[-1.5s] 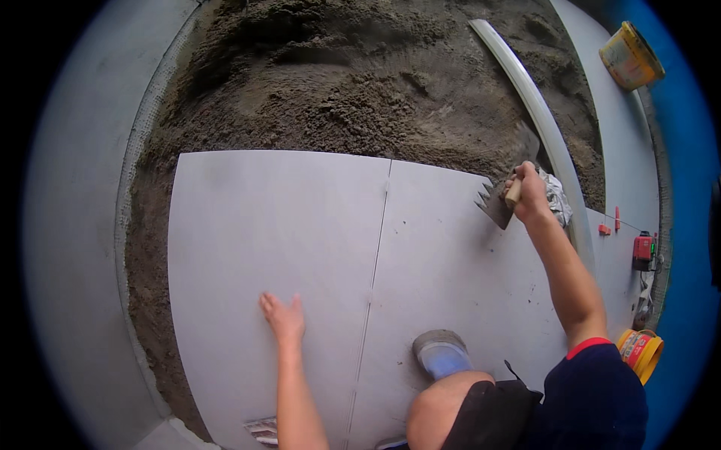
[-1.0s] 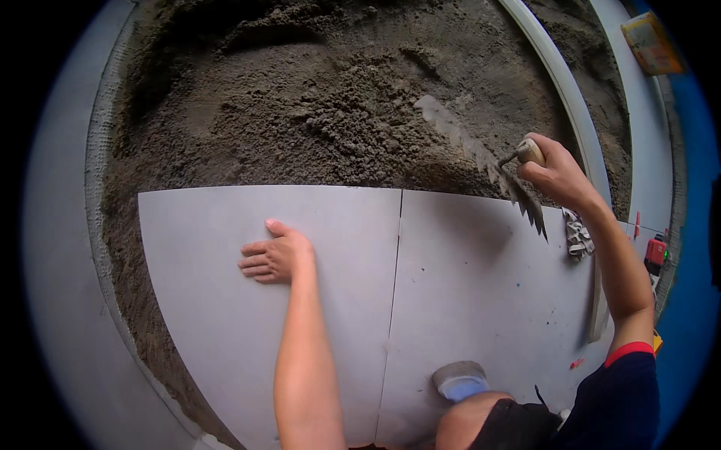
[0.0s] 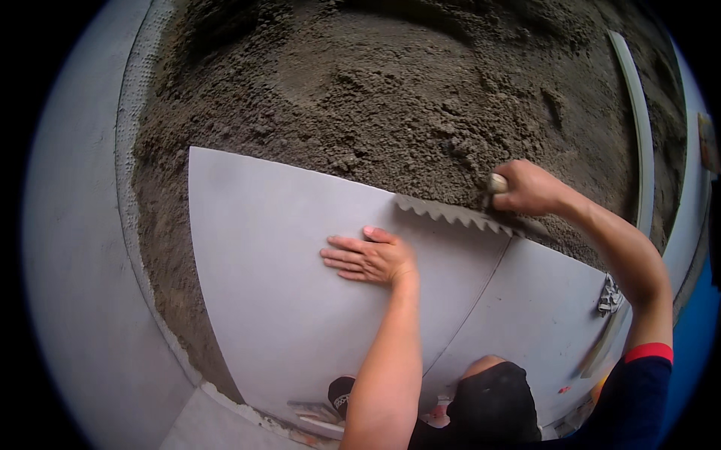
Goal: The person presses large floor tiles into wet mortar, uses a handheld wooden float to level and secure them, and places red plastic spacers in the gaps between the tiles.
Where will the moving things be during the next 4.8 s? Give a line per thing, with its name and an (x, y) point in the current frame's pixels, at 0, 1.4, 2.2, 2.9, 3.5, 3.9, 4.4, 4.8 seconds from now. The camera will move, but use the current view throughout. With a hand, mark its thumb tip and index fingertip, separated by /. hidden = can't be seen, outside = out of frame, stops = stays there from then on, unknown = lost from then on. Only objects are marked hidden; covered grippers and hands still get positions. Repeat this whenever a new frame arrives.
notched steel trowel with wooden handle: (467, 214) (417, 66) (559, 133) (567, 146) stops
square float with white handle: (315, 415) (315, 415) (315, 415) (315, 415) (315, 415) (311, 410) (322, 378) (383, 276)
right hand: (502, 201)/(504, 195) (446, 81)/(457, 85) (582, 172)/(585, 154) (517, 232)/(505, 224) (435, 256)/(458, 211) (440, 269)/(457, 222) (377, 383)/(383, 370) (409, 270)/(421, 257)

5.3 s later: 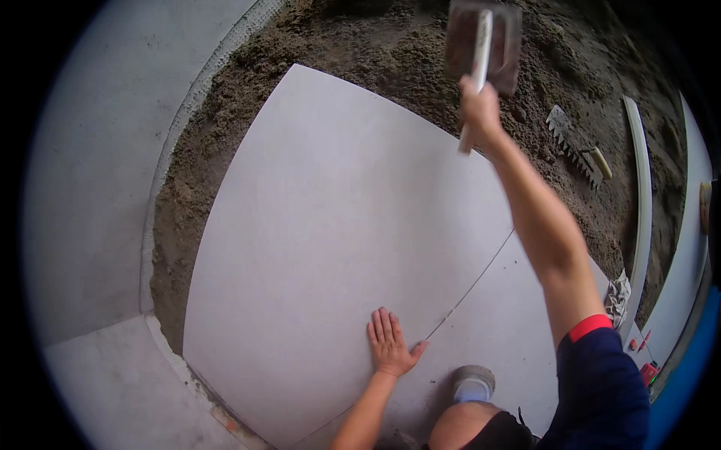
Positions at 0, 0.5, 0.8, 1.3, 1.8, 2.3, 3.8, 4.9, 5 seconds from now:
square float with white handle: (483, 47) (460, 60) (461, 85) (431, 81) (334, 242) (334, 242) (334, 242) (518, 12) (460, 87)
left hand: (425, 341)/(390, 314) (424, 343)/(391, 316) (425, 342)/(393, 315) (416, 343)/(386, 316) (425, 340)/(401, 314) (415, 341)/(390, 316) outside (428, 341)/(402, 326) (425, 343)/(401, 328)
right hand: (466, 77)/(464, 89) (450, 103)/(456, 112) (447, 129)/(454, 129) (410, 172)/(419, 165) (502, 197)/(500, 193) (533, 201)/(528, 193) (567, 165)/(562, 157) (499, 34)/(502, 48) (465, 103)/(470, 109)

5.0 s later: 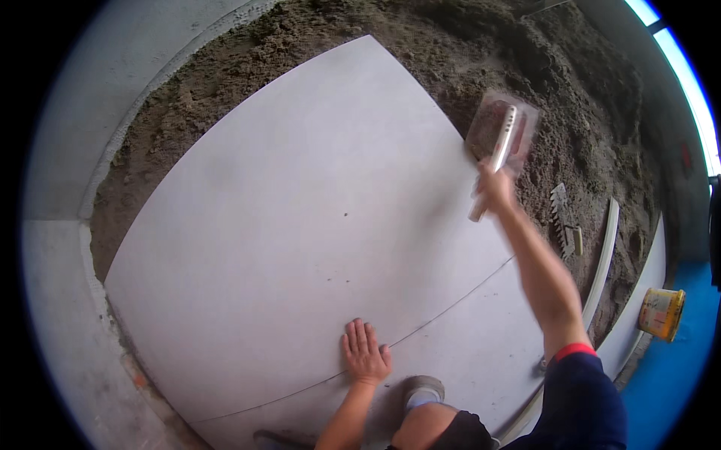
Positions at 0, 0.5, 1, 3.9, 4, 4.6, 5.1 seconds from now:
square float with white handle: (502, 133) (512, 122) (372, 189) stops
left hand: (386, 346)/(365, 326) (380, 346)/(357, 325) (380, 345)/(360, 323) outside outside outside outside
right hand: (502, 147)/(501, 154) (477, 172)/(482, 180) (489, 237)/(482, 233) (290, 315)/(280, 299) (293, 310)/(283, 294) (301, 327)/(290, 312) (245, 381)/(240, 376)

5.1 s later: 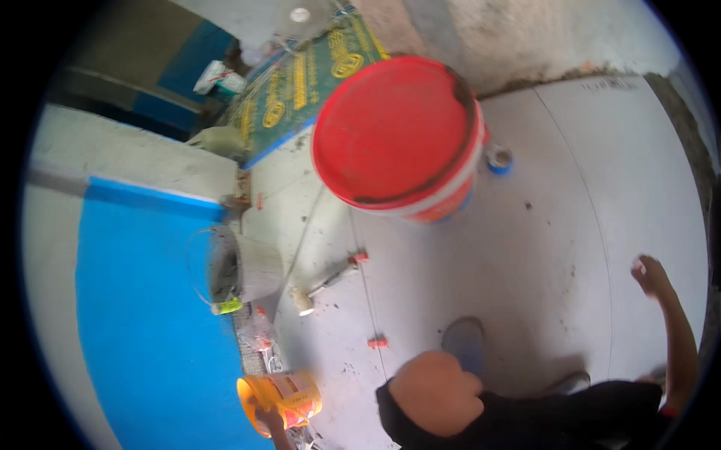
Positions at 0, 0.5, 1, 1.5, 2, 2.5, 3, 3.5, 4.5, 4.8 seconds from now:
yellow bucket of spacers: (279, 402) (411, 298) (541, 274) (537, 278) stops
red plastic wedge spacer: hidden hidden hidden hidden hidden hidden (552, 275) (599, 257) (547, 197) (539, 193)
left hand: (274, 408)/(263, 408) (360, 358)/(363, 352) (477, 324)/(483, 318) (516, 278)/(512, 275) (517, 308)/(518, 303) (518, 309)/(523, 306) (551, 291)/(559, 280) (608, 271)/(600, 259) (550, 200)/(546, 182) (542, 196)/(538, 176)
right hand: (635, 273)/(639, 271) (623, 294)/(625, 290) (627, 304)/(629, 300) (601, 323)/(603, 316) (590, 340)/(591, 333) (581, 351)/(582, 347) (616, 314)/(614, 308) (611, 280)/(606, 270) (609, 265)/(616, 272) (601, 271)/(614, 274)

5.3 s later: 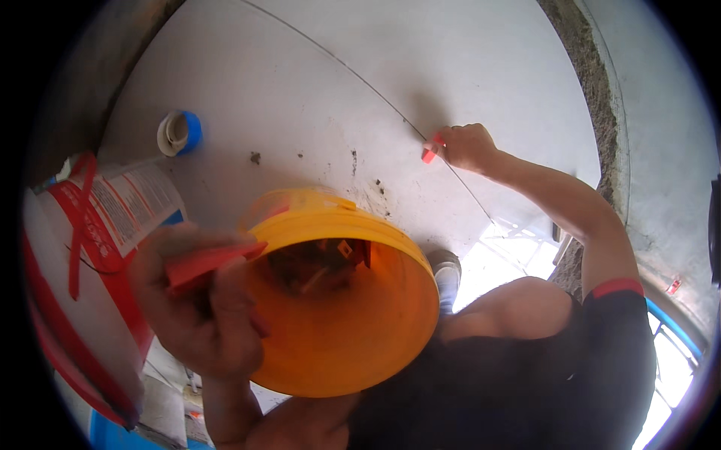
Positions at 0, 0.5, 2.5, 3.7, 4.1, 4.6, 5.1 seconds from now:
red plastic wedge spacer: (257, 324) (251, 313) (349, 74) (334, 59) stops
red plastic wedge spacer: (214, 261) (220, 229) hidden (309, 1) outside outside outside
left hand: (218, 257)/(175, 223) (229, 240)/(170, 180) unknown
right hand: (427, 146)/(442, 146) (421, 111)/(445, 120) (339, 62)/(355, 77) outside/(324, 1) outside outside outside

